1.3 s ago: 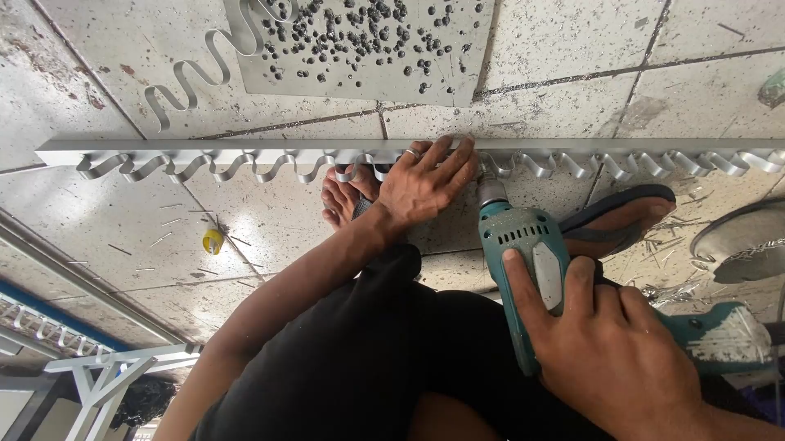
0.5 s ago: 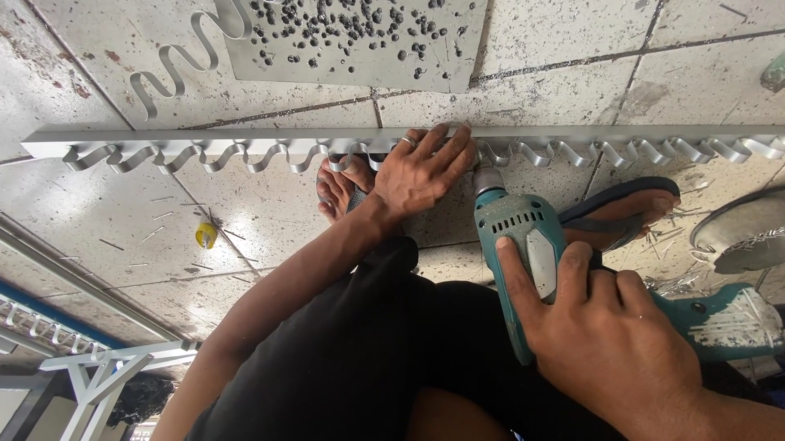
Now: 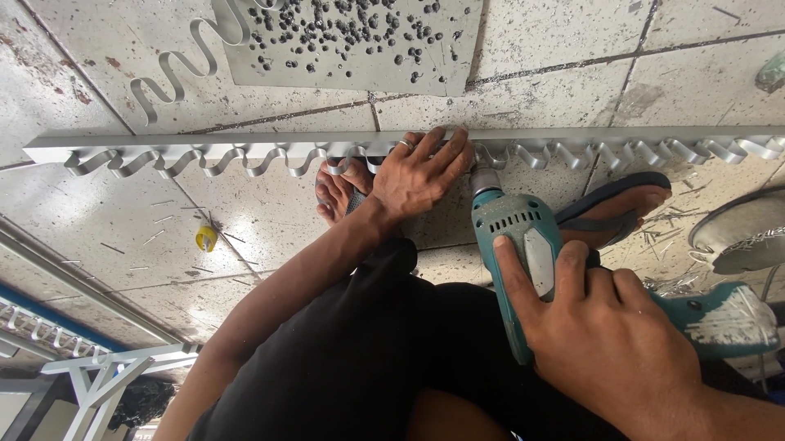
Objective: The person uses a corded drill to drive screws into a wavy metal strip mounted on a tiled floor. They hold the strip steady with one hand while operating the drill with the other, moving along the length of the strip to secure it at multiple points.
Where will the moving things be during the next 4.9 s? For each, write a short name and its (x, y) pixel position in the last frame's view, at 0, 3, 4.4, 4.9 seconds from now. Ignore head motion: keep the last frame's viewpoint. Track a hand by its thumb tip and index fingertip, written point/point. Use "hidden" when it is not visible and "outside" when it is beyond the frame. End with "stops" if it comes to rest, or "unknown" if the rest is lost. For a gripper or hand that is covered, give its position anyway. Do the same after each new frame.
teal corded drill: (529, 262) (575, 294) (484, 261) (436, 270)
aluminium bar with wavy metal strip: (444, 146) (406, 140) (373, 149) (385, 147)
left hand: (449, 160)/(469, 140) (396, 161)/(400, 136) (394, 161)/(397, 146) (398, 161)/(402, 146)
right hand: (564, 283)/(515, 227) (604, 407)/(547, 285) (541, 347)/(464, 246) (485, 292)/(420, 242)

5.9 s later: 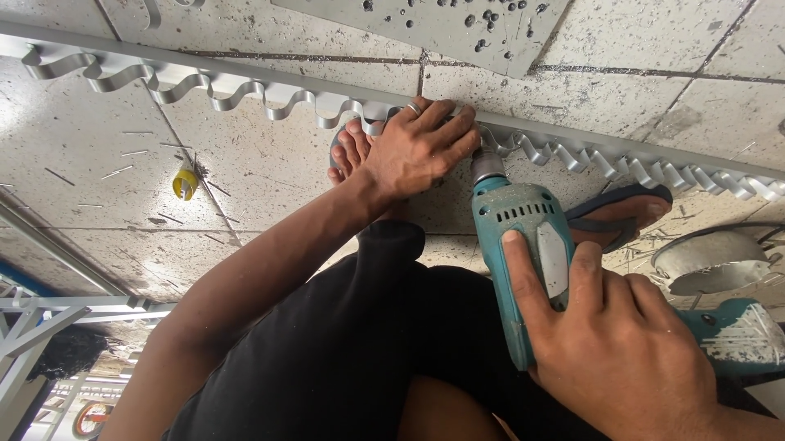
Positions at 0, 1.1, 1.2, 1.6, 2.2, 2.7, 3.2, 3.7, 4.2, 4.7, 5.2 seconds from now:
teal corded drill: (531, 255) (525, 254) (524, 240) (560, 305) (589, 330) (548, 276) (535, 262) (530, 260) (511, 253) (503, 253) (505, 250)
left hand: (462, 136)/(470, 125) (461, 137)/(471, 123) (462, 136)/(470, 125) (455, 140)/(469, 127) (440, 125)/(442, 117) (443, 133)/(451, 122) stops
right hand: (572, 290)/(524, 224) (564, 291)/(516, 223) (559, 278)/(513, 218) (625, 343)/(551, 288) (634, 390)/(590, 321) (593, 375)/(547, 261) (582, 354)/(534, 246) (567, 339)/(527, 241) (544, 294)/(508, 225) (538, 280)/(494, 223) (540, 284)/(497, 220)

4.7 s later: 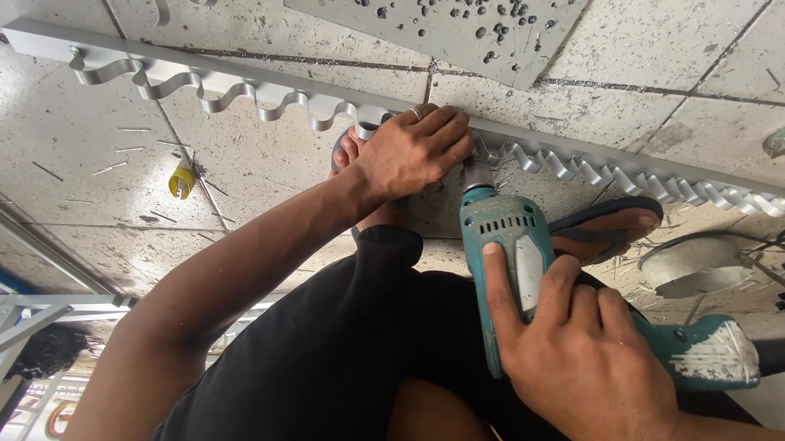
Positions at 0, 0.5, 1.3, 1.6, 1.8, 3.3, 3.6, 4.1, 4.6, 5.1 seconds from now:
teal corded drill: (510, 265) (513, 261) (515, 260) (515, 260) (517, 260) (560, 327) (513, 292) (495, 259) (492, 258) (471, 255)
left hand: (456, 142)/(462, 131) (456, 143)/(463, 131) (455, 143)/(464, 129) (456, 141)/(462, 131) (455, 141)/(462, 131) (411, 124)/(413, 113) (404, 130)/(411, 120) stops
right hand: (544, 292)/(503, 236) (545, 296)/(506, 233) (551, 295)/(508, 231) (547, 299)/(506, 232) (551, 296)/(505, 234) (636, 366)/(558, 304) (569, 371)/(513, 278) (548, 346)/(490, 243) (535, 334)/(485, 240) (504, 295)/(457, 226)

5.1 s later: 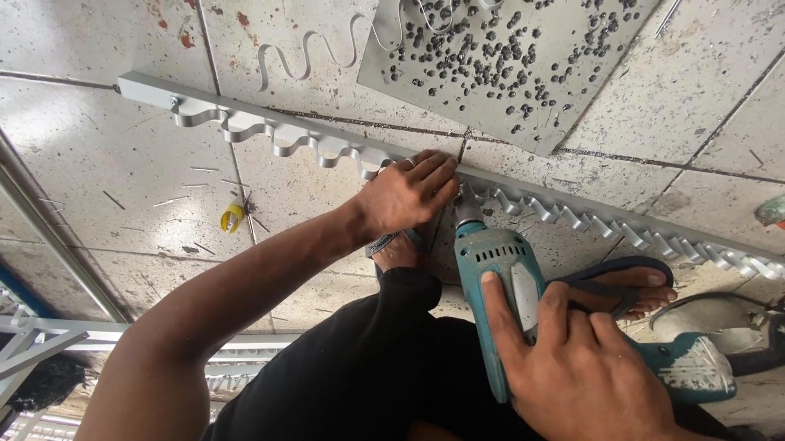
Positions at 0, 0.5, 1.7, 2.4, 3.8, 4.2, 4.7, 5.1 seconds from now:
teal corded drill: (509, 294) (506, 294) (509, 288) (517, 306) (560, 341) (478, 317) (446, 283) (444, 276)
aluminium bar with wavy metal strip: (483, 186) (493, 191) (498, 188) (487, 186) (488, 189) (468, 179) (460, 172) (460, 172)
left hand: (440, 183)/(449, 173) (443, 184)/(449, 174) (437, 187)/(449, 173) (434, 188)/(446, 175) (380, 166)/(389, 142) (384, 174)/(391, 145) (377, 168)/(393, 149) (369, 169)/(394, 147)
right hand: (536, 330)/(499, 268) (531, 330)/(495, 266) (536, 341)/(496, 266) (582, 353)/(519, 288) (592, 415)/(563, 317) (501, 411)/(477, 300) (449, 370)/(439, 270) (446, 365)/(438, 259)

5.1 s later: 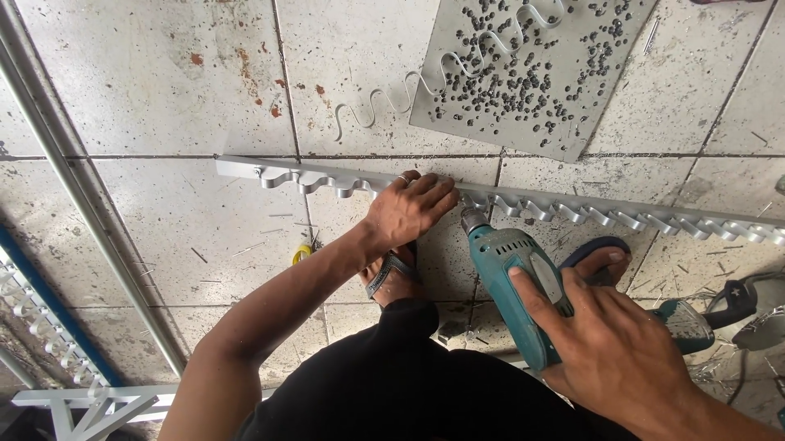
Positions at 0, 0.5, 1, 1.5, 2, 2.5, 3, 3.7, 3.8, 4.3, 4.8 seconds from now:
teal corded drill: (525, 288) (515, 292) (527, 284) (520, 284) (513, 281) (504, 275) (500, 274) (500, 272) (500, 271) (499, 270) (493, 258)
aluminium bar with wavy metal strip: (513, 202) (514, 202) (513, 203) (507, 204) (505, 203) (502, 202) (497, 199) (498, 198) (497, 196) (497, 199) (496, 193)
right hand: (540, 370)/(520, 271) (543, 322)/(511, 267) (559, 359)/(524, 261) (557, 363)/(518, 264) (548, 363)/(512, 260) (537, 299)/(497, 249) (529, 300)/(492, 255) (533, 305)/(493, 254) (532, 304)/(494, 252) (530, 306)/(490, 251) (522, 299)/(488, 240)

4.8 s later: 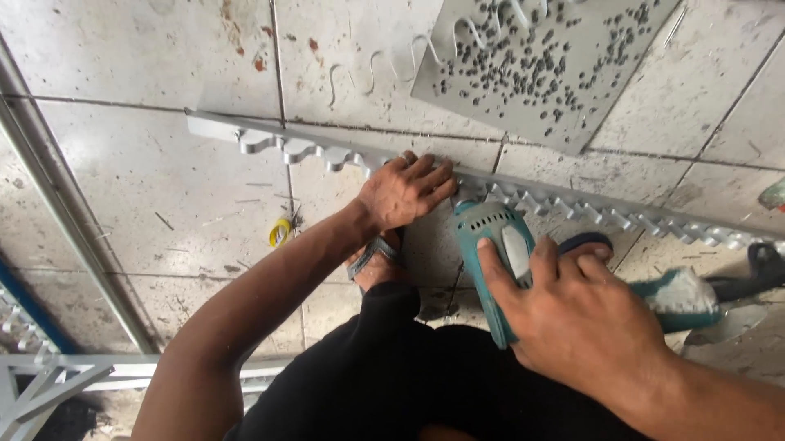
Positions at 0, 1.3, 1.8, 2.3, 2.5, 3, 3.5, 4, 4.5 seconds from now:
teal corded drill: (500, 257) (491, 266) (484, 259) (483, 257) (482, 257) (462, 254) (460, 254) stops
aluminium bar with wavy metal strip: (498, 186) (466, 183) stops
left hand: (438, 186)/(445, 178) (407, 181)/(413, 168) stops
right hand: (526, 301)/(497, 237) (548, 346)/(488, 252) (538, 329)/(477, 242) (535, 328)/(478, 238) (523, 323)/(480, 236) (493, 302)/(454, 229) (496, 317)/(448, 232) (497, 316)/(449, 228) (491, 296)/(447, 231)

